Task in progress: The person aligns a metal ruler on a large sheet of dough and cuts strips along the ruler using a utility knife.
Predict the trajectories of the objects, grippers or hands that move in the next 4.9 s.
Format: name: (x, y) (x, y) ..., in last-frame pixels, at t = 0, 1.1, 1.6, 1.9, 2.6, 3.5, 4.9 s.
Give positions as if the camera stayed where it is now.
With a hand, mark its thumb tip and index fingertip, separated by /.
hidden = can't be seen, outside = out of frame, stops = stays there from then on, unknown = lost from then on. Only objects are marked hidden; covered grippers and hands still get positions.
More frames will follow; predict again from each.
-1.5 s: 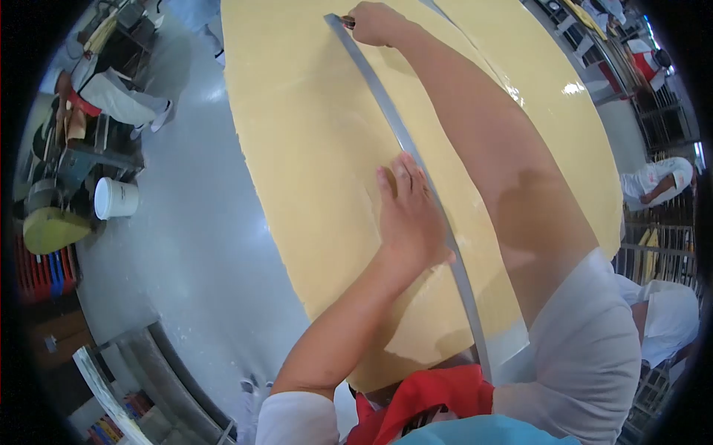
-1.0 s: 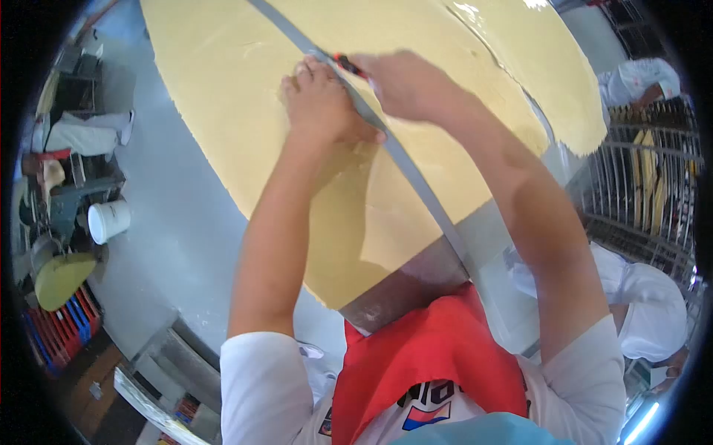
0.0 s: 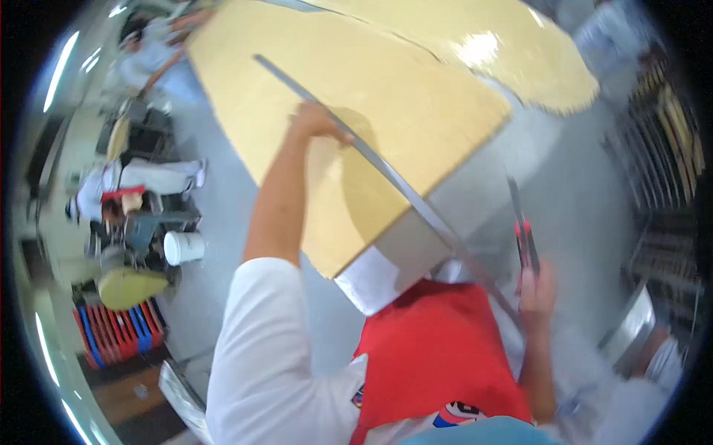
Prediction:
long metal ruler: (384, 169) (357, 165) (354, 162) (352, 158) (353, 160) (379, 181) (362, 155)
red and black utility knife: (525, 239) (497, 293) (488, 283) (486, 284) (485, 285) (490, 278) (443, 166)
left hand: (343, 142)/(334, 115) (312, 121)/(312, 125) (307, 114)/(308, 120) (307, 114)/(307, 119) (306, 113)/(305, 119) (330, 138)/(296, 102) (338, 143)/(299, 102)
right hand: (526, 270)/(526, 261) (498, 315)/(498, 314) (490, 306)/(491, 306) (488, 306)/(490, 307) (489, 308)/(490, 309) (494, 301)/(496, 300) (455, 195)/(458, 169)

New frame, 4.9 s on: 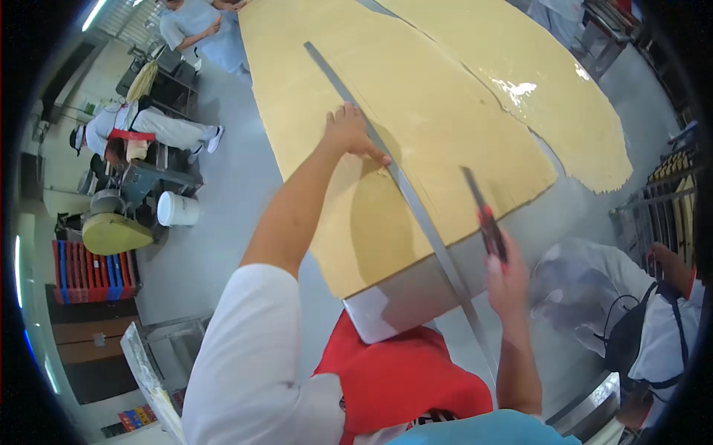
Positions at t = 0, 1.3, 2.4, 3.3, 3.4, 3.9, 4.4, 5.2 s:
long metal ruler: (403, 184) (358, 119) (416, 193) (405, 191) (399, 184) (382, 186) (385, 183) (387, 179)
red and black utility knife: (489, 226) (311, 43) (448, 239) (497, 321) (497, 324) (480, 337) (483, 332) (486, 328)
left hand: (383, 164)/(353, 107) (374, 135)/(364, 108) (384, 166)/(363, 127) (385, 146)/(365, 123) (372, 124)/(346, 107) (357, 126)/(334, 114) (359, 122)/(337, 110) (360, 119)/(347, 113)
right hand: (494, 257)/(502, 232) (315, 43)/(315, 39) (467, 267)/(458, 237) (492, 342)/(492, 341) (490, 345)/(489, 343) (473, 356)/(474, 353) (478, 351)/(478, 348) (481, 348)/(482, 347)

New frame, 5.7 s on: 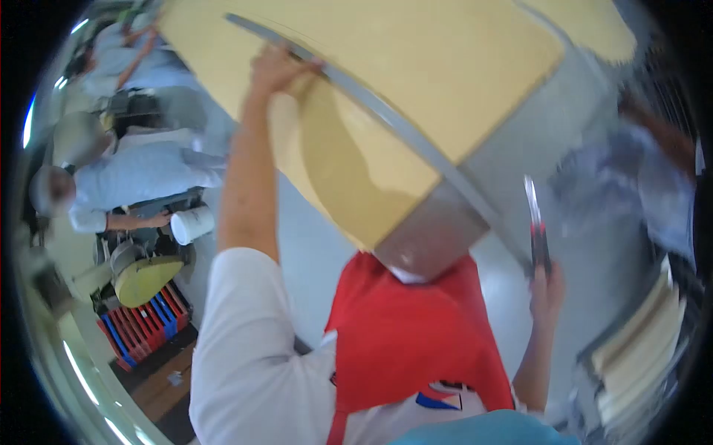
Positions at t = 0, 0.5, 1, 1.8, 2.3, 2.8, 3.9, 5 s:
long metal ruler: (384, 113) (410, 139) (411, 136) (372, 92) (330, 71) (278, 39) (331, 72) (402, 123)
red and black utility knife: (539, 239) (539, 242) (541, 238) (514, 113) (251, 12) (234, 15) (276, 31) (487, 181)
left hand: (319, 66)/(287, 41) (322, 75)/(286, 48) (323, 71)/(286, 50) (339, 84)/(297, 55) (330, 74)/(284, 45) (312, 58)/(284, 37) (329, 79)/(293, 47) (380, 110)/(351, 88)
right hand: (540, 265)/(539, 266) (541, 268)/(539, 263) (543, 264)/(541, 259) (526, 155)/(527, 138) (262, 15)/(257, 3) (243, 17)/(240, 8) (289, 30)/(286, 27) (531, 223)/(506, 185)

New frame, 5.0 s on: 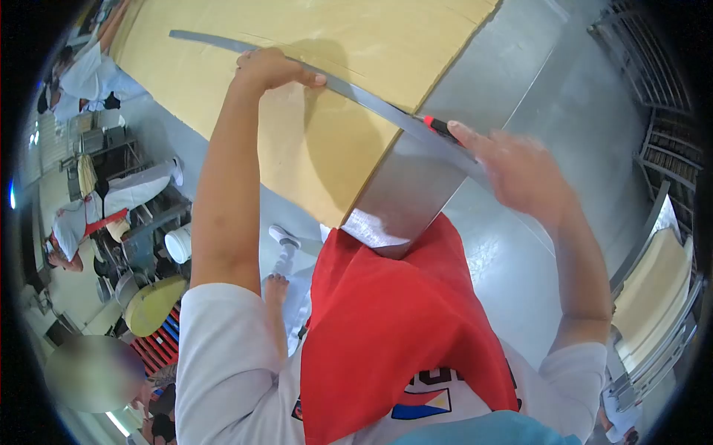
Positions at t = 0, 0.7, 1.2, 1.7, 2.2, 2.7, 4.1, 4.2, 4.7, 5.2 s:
long metal ruler: (349, 92) (318, 77) (304, 87) (303, 86) (303, 87) (327, 98) (306, 83) (285, 73) (208, 54) (207, 51)
red and black utility knife: (440, 128) (534, 189) (526, 204) (523, 199) (525, 199) (528, 203) (491, 80) (360, 28) (176, 35) (174, 37)
left hand: (322, 84)/(293, 71) (262, 64)/(262, 41) (258, 75)/(257, 60) (261, 78)/(256, 60) (254, 71)/(241, 52) (253, 64)/(218, 51) (262, 74)/(225, 54) (263, 73)/(223, 54) (247, 69)/(213, 48) (240, 63)/(217, 46)
right hand: (500, 164)/(462, 127) (537, 216)/(534, 212) (528, 230)/(526, 225) (525, 225)/(525, 221) (526, 225)/(526, 223) (530, 224)/(529, 224) (496, 110)/(496, 95) (370, 55)/(378, 27) (186, 35)/(181, 28) (183, 36)/(178, 31)

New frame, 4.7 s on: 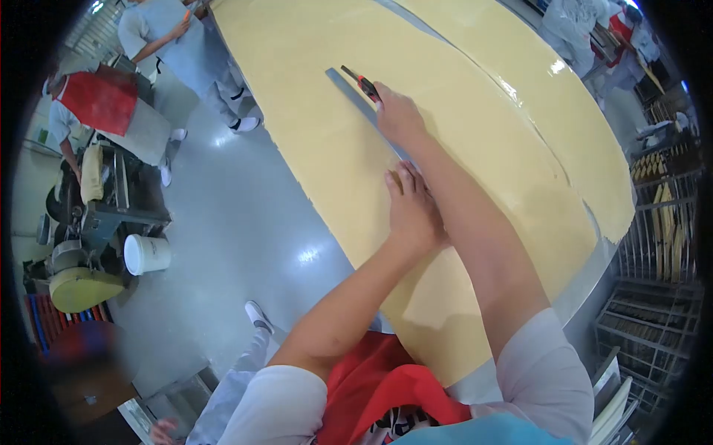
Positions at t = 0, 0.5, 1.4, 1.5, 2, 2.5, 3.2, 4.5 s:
long metal ruler: (411, 166) (408, 159) (463, 237) (463, 240) (471, 273) (481, 292) (494, 297) (480, 293)
red and black utility knife: (368, 88) (357, 84) (449, 188) (478, 231) (532, 333) (539, 358) (543, 379) (535, 380)
left hand: (448, 228)/(423, 167) (450, 220)/(428, 171) (461, 238)/(428, 182) (452, 243)/(424, 185) (465, 272)/(442, 225) (480, 288)/(459, 248) (458, 258)/(466, 234) (442, 246)/(436, 197)
right hand: (381, 104)/(378, 86) (371, 97)/(365, 83) (474, 205)/(458, 184) (500, 255)/(487, 231) (546, 348)/(538, 330) (550, 377)/(547, 359) (543, 392)/(538, 386) (535, 394)/(530, 390)

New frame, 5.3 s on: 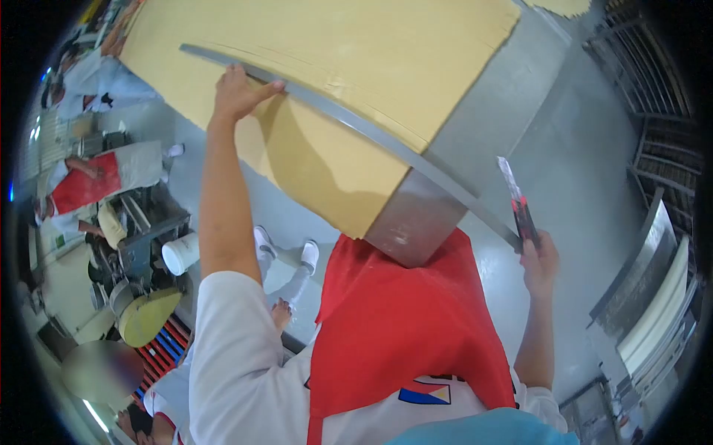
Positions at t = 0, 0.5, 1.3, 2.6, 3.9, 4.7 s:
long metal ruler: (356, 122) (363, 125) (335, 108) (240, 61) (344, 113) (350, 113)
red and black utility knife: (522, 216) (523, 214) (523, 135) (182, 42) (419, 145) (516, 207)
left hand: (284, 87)/(246, 65) (288, 90)/(238, 66) (296, 97)/(258, 79) (287, 74)/(251, 55) (315, 107)/(292, 86) (313, 100)/(297, 70)
right hand: (528, 237)/(526, 235) (529, 234)/(526, 230) (527, 159)/(521, 144) (192, 39)/(191, 37) (466, 171)/(435, 141) (524, 228)/(522, 230)

